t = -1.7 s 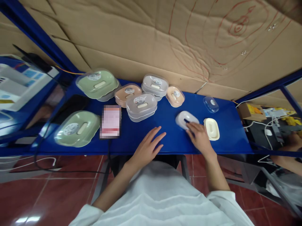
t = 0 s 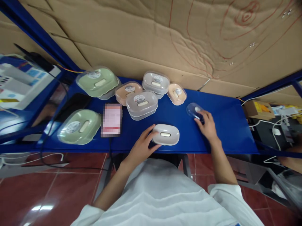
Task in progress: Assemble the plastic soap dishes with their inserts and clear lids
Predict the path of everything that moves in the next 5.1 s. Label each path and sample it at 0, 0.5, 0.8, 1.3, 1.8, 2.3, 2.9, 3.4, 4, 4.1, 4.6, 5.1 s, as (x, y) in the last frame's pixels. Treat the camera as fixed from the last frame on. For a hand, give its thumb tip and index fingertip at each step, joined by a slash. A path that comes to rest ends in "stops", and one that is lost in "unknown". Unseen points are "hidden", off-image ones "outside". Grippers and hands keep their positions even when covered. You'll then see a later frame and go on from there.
small peach soap dish insert: (177, 95) (177, 95) (177, 95) (177, 95) (177, 95) (177, 95) (175, 95) (179, 107) (182, 102) (185, 99) (187, 96) (187, 96)
small clear lid: (177, 92) (177, 92) (177, 92) (177, 92) (177, 92) (177, 92) (176, 92) (182, 97) (184, 91) stops
small gray soap dish insert: (166, 134) (164, 134) (164, 135) (165, 134) (165, 134) (165, 135) (209, 104) stops
small clear lid: (195, 111) (166, 132) (167, 133) (169, 130) (170, 130) (172, 131) (203, 99) (203, 99) (203, 99) (203, 99) (201, 100) (212, 100)
small green soap dish insert: (81, 127) (81, 127) (81, 127) (81, 127) (81, 127) (81, 127) (80, 125) (164, 130) (173, 127) (172, 126) (177, 126) (179, 121)
small clear lid: (77, 126) (77, 126) (77, 126) (77, 126) (77, 126) (77, 126) (76, 124) (164, 128) (172, 115) (169, 113) stops
left hand: (159, 144)/(159, 133) (162, 143)/(161, 126) (162, 144)/(161, 126) (162, 142)/(162, 125) (162, 142)/(162, 125) (164, 144)/(163, 126) (90, 133)/(66, 121) (161, 143)/(162, 126) (165, 131)/(168, 124) (169, 135)/(171, 130) (174, 137)/(175, 131) (171, 135)/(179, 131)
right hand: (197, 118)/(199, 111) (171, 144)/(165, 135) (173, 145)/(162, 139) (173, 141)/(165, 136) (171, 142)/(166, 138) (172, 144)/(170, 135) (178, 101)/(183, 90) (187, 105)/(185, 98) (182, 107)/(178, 102) (186, 104)/(182, 99) (198, 103)/(199, 98) (204, 101)/(203, 97)

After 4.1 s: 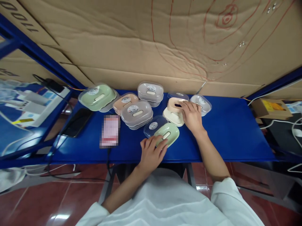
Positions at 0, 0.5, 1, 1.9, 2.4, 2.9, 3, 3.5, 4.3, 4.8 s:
small peach soap dish insert: (177, 105) (170, 105) stops
small clear lid: (201, 102) (199, 104) (210, 103) (214, 104) stops
small green soap dish insert: (167, 134) (172, 134) (173, 128) (174, 123) (183, 119) (186, 120) stops
large clear lid: (136, 111) (136, 111) (136, 111) (136, 111) (136, 111) (141, 116) (144, 120) hidden hidden hidden
large gray soap dish insert: (137, 114) (137, 114) (137, 114) (137, 114) (137, 114) (141, 120) (144, 124) (162, 133) (182, 101) (180, 103)
large cream soap dish base: hidden hidden hidden hidden hidden hidden hidden hidden (160, 135) (153, 121)
left hand: (165, 144)/(167, 138) (171, 146)/(172, 139) (168, 143)/(176, 138) (159, 141)/(162, 135) (147, 130)/(138, 120) (143, 130)/(131, 120) (146, 134)/(133, 122) (162, 143)/(165, 137) (160, 145)/(160, 143) (154, 130)/(153, 124)
right hand: (182, 110)/(178, 106) (196, 107)/(197, 102) (202, 104)/(201, 101) (175, 125)/(172, 114) (184, 124)/(177, 119) (149, 128)/(138, 110) (151, 130)/(141, 113) (190, 110)/(187, 101) (193, 106)/(190, 102) (167, 125)/(158, 124)

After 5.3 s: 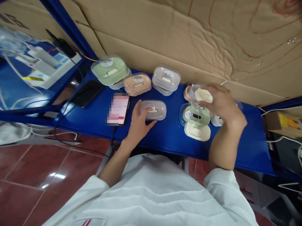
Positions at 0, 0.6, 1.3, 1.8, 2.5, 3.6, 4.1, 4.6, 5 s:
small clear lid: (153, 109) (197, 86) (209, 87) hidden hidden hidden hidden hidden hidden
small gray soap dish insert: (154, 111) (158, 118) (164, 108) (215, 85) hidden (235, 94) stops
small cream soap dish base: hidden hidden (164, 121) (168, 119) (224, 81) (216, 79) (216, 79) (216, 79) hidden
large clear lid: (167, 76) (167, 76) (167, 76) (167, 76) (169, 76) (181, 81) (223, 70) hidden hidden
large gray soap dish insert: (166, 80) (166, 80) (166, 80) (166, 80) (169, 81) (180, 88) (181, 86) (182, 86) (216, 78)
large cream soap dish base: hidden hidden hidden hidden hidden hidden (185, 95) (180, 91) (177, 88)
left hand: (155, 121)/(151, 109) (156, 128)/(158, 117) (160, 126)/(153, 112) (162, 127)/(164, 124) (172, 88)/(170, 75) (181, 96)/(177, 73) (180, 90)/(176, 74) (178, 91)/(178, 74) (177, 85)/(172, 78)
right hand: (198, 101)/(197, 91) (196, 97)/(197, 80) (172, 111)/(169, 111) (207, 91)/(204, 82) (213, 89)/(211, 85) (188, 88)/(187, 73) (222, 74)/(223, 68) (184, 94)/(178, 88) (220, 79)/(216, 77)

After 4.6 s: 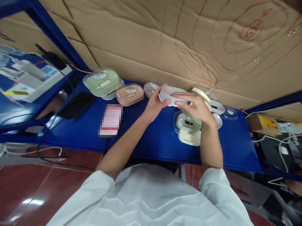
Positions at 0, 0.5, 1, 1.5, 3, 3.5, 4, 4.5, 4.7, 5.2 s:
large gray soap dish insert: (174, 96) (203, 88) (209, 94) stops
large cream soap dish base: (172, 101) (169, 98) (179, 98) hidden (221, 116) (218, 117) stops
small clear lid: (151, 89) (151, 89) (151, 89) (163, 100) hidden (162, 95) stops
small gray soap dish insert: (151, 91) (151, 91) (151, 91) (163, 103) (162, 101) (168, 110) stops
large clear lid: (130, 92) (130, 92) (130, 92) (130, 92) (130, 92) (144, 97) (140, 108) (143, 98) (138, 92) (138, 92)
large peach soap dish insert: (130, 95) (130, 95) (130, 95) (130, 95) (130, 95) (145, 102) (142, 115) (142, 118) (143, 121) (141, 109)
left hand: (170, 101)/(169, 86) (169, 96)/(164, 88) (169, 98)/(168, 88) (164, 113)/(168, 101) (154, 99)/(159, 90) (146, 106)/(142, 95) (141, 113)/(138, 105) (140, 102)/(138, 93) (138, 108)/(137, 95) (108, 106)/(83, 85)
right hand: (175, 105)/(170, 99) (206, 89)/(203, 87) (183, 102)/(178, 94) unknown

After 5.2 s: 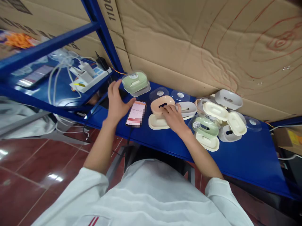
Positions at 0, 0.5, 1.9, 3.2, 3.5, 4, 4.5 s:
large peach soap dish insert: (162, 105) hidden (152, 104) stops
large clear lid: (134, 79) (156, 107) hidden hidden hidden hidden hidden
large green soap dish insert: (135, 82) (156, 111) (180, 104) (188, 96) stops
large cream soap dish base: hidden hidden (163, 115) (164, 102) stops
small clear lid: hidden (137, 83) (137, 83) (140, 82) (148, 81) (163, 87) (163, 87)
small gray soap dish insert: (142, 90) (142, 90) (142, 90) (141, 86) (142, 85) (143, 84) (142, 74)
left hand: (137, 101)/(123, 82) (152, 119)/(147, 98) (164, 119)/(162, 110) (142, 88)/(135, 81) (152, 89)/(149, 78) (145, 90)/(146, 84) (141, 79)/(140, 78)
right hand: (165, 114)/(160, 108) (162, 122)/(158, 106) (178, 113)/(175, 109) (160, 121)/(157, 112) (162, 118)/(160, 108) (162, 119)/(160, 109) (161, 120)/(159, 110)

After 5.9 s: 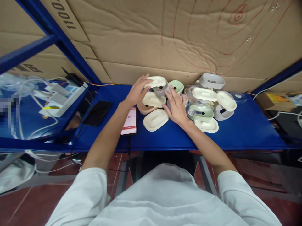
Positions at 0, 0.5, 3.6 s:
small cream soap dish base: (156, 82) (161, 83) (163, 82)
left hand: (151, 88)/(152, 82) (161, 90)/(160, 82) unknown

